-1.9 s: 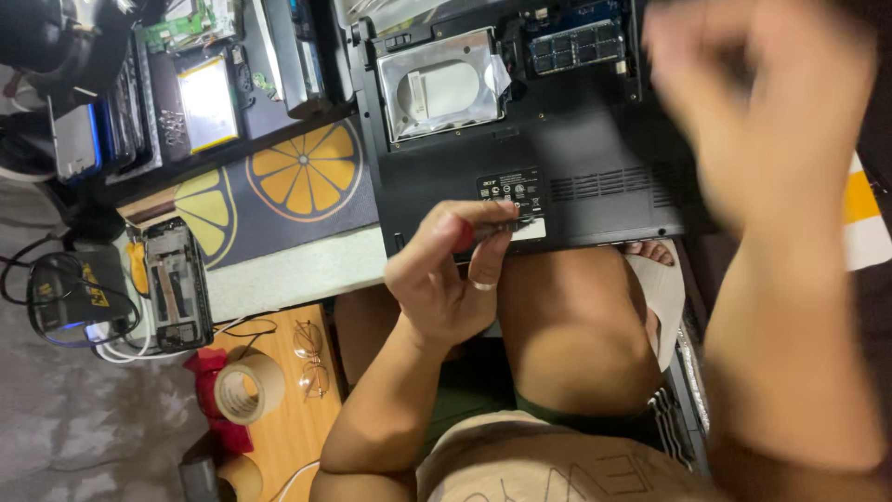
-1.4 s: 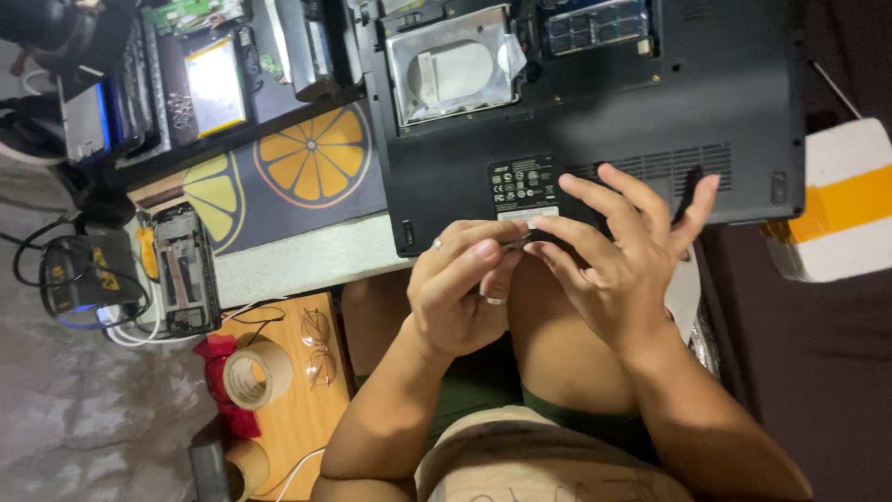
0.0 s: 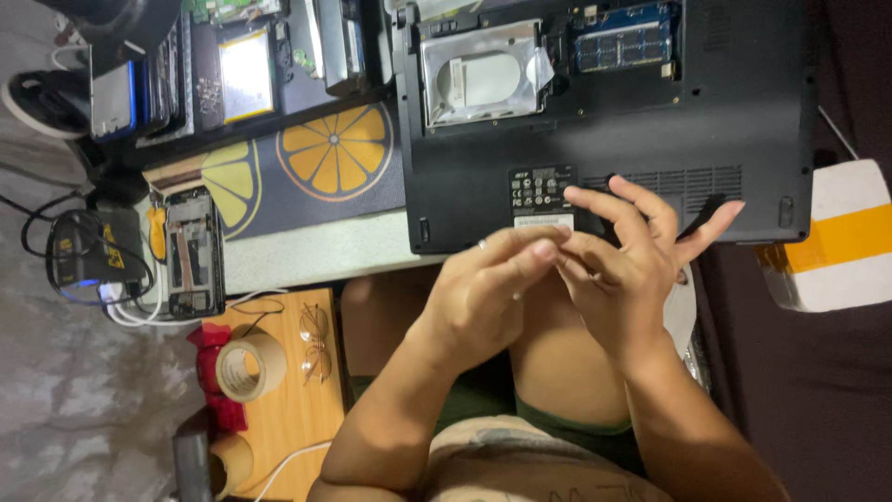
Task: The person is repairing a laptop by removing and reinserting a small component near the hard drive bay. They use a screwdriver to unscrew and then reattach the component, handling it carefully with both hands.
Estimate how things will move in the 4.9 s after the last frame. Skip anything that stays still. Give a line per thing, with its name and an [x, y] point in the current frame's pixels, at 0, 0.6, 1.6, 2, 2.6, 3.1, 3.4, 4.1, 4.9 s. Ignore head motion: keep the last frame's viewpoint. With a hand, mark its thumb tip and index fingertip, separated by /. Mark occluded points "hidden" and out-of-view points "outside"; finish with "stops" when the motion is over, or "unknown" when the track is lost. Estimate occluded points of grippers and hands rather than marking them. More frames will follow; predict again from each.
small screwdriver with red cap: [552, 252] [550, 253] [557, 245] [562, 253] [542, 245] [539, 242] [538, 241] [537, 238] [455, 253]
left hand: [534, 256]/[553, 232] [556, 259]/[559, 238] [557, 264]/[557, 238] [561, 257]/[568, 239] [560, 248]/[537, 230] [557, 255]/[536, 234] [552, 253]/[532, 233] [538, 248]/[522, 217] [485, 258]/[391, 262]
right hand: [544, 237]/[560, 249] [548, 241]/[554, 235] [550, 244]/[561, 244] [553, 242]/[566, 247] [549, 242]/[557, 237] [553, 246]/[556, 234] [550, 246]/[556, 230] [550, 245]/[559, 229] [599, 156]/[597, 166]

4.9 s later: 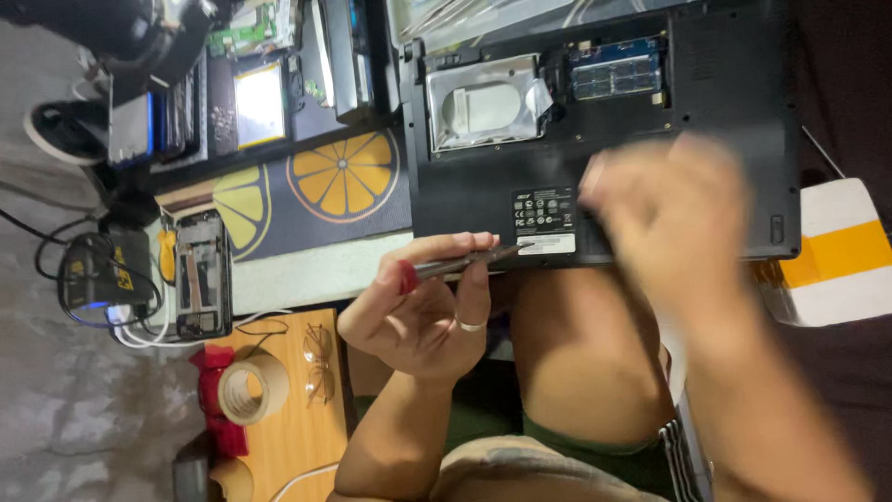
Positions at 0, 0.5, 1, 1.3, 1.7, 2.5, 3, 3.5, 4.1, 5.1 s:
small screwdriver with red cap: [460, 262] [424, 269] [397, 270] [436, 270] [472, 268] [453, 262] [471, 265] [454, 265] [468, 281] [450, 277]
left hand: [488, 267]/[401, 270] [449, 273]/[359, 275] [419, 274]/[355, 269] [444, 277]/[404, 266] [461, 277]/[445, 267] [451, 271]/[435, 253] [463, 271]/[454, 261] [454, 265]/[436, 260] [463, 280]/[465, 278] [454, 277]/[434, 271]

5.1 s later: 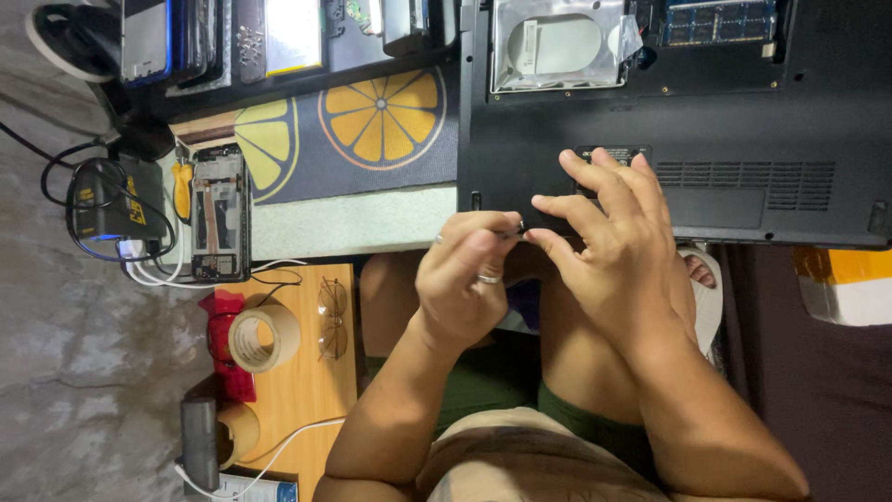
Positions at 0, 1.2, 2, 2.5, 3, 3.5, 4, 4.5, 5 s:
small screwdriver with red cap: [505, 234] [488, 222] [539, 218] [534, 214] [529, 225] [530, 227] [536, 232] [513, 207] [529, 219]
left hand: [505, 236]/[491, 225] [491, 232]/[459, 211] [509, 238]/[534, 209] [500, 232]/[529, 199] [513, 229]/[525, 213] [521, 229]/[520, 221] [525, 227]/[526, 217] [515, 213]/[498, 188] [523, 221]/[517, 204]

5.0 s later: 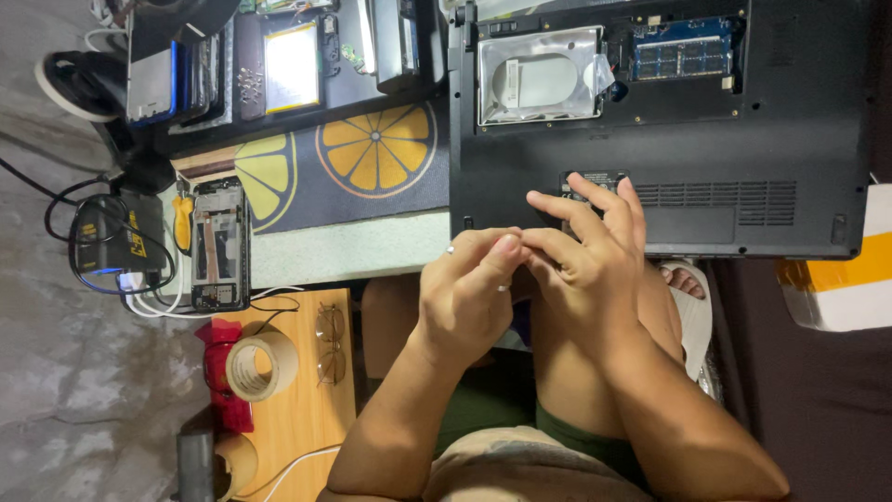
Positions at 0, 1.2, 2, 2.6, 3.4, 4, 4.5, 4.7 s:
small screwdriver with red cap: [519, 247] [512, 244] [511, 244] [516, 255] [523, 241] [504, 245] [490, 251] [484, 253]
left hand: [512, 250]/[506, 237] [520, 253]/[502, 241] [515, 250]/[505, 232] [521, 257]/[516, 237] [528, 244]/[519, 220] [512, 253]/[487, 234] [499, 252]/[470, 235] [494, 256]/[458, 241]

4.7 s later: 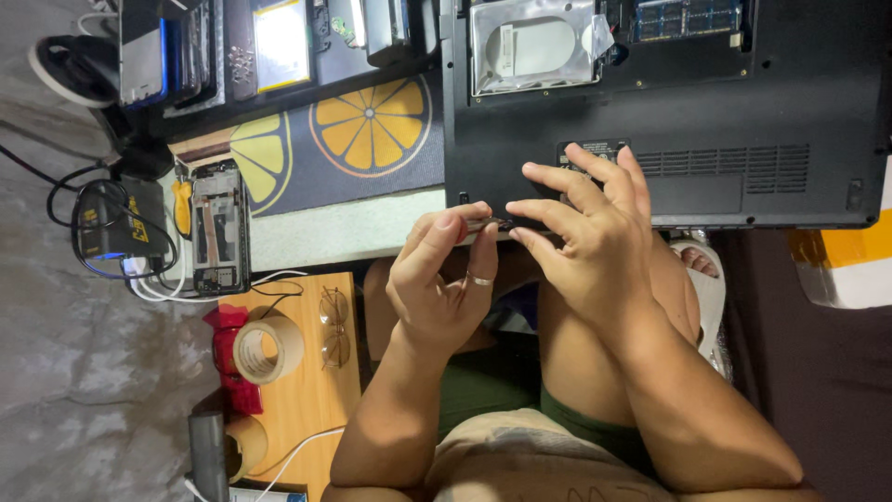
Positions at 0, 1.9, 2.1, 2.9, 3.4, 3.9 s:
small screwdriver with red cap: [477, 226] [402, 230] [413, 234] [442, 224] [444, 219] [450, 221]
left hand: [489, 230]/[448, 212] [422, 236]/[352, 231] [428, 239]/[370, 230] [445, 227]/[412, 205] [454, 217]/[418, 209] [450, 224]/[422, 204]
right hand: [517, 233]/[518, 211] [496, 122]/[488, 96] [471, 235]/[467, 210] [466, 232]/[470, 217] [469, 228]/[468, 219] [463, 230]/[462, 215]

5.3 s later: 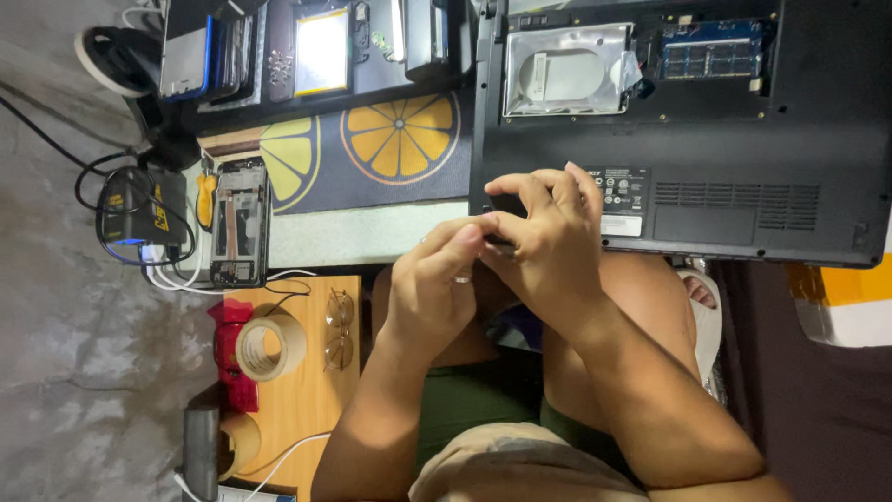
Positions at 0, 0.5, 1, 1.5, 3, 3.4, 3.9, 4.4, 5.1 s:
small screwdriver with red cap: [484, 238] [462, 232] [475, 230] [459, 225] [446, 221] [453, 230] [449, 227] [437, 230] [452, 230]
left hand: [470, 241]/[470, 228] [470, 228]/[445, 219] [470, 236]/[460, 223] [468, 224]/[445, 216] [470, 226]/[424, 208] [467, 229]/[427, 214] [464, 230]/[423, 211] [449, 231]/[400, 216] [466, 227]/[431, 214]
right hand: [475, 242]/[483, 225] [477, 242]/[481, 221] [475, 238]/[480, 224] [481, 236]/[477, 228] [479, 240]/[477, 231] [493, 242]/[485, 209] stops

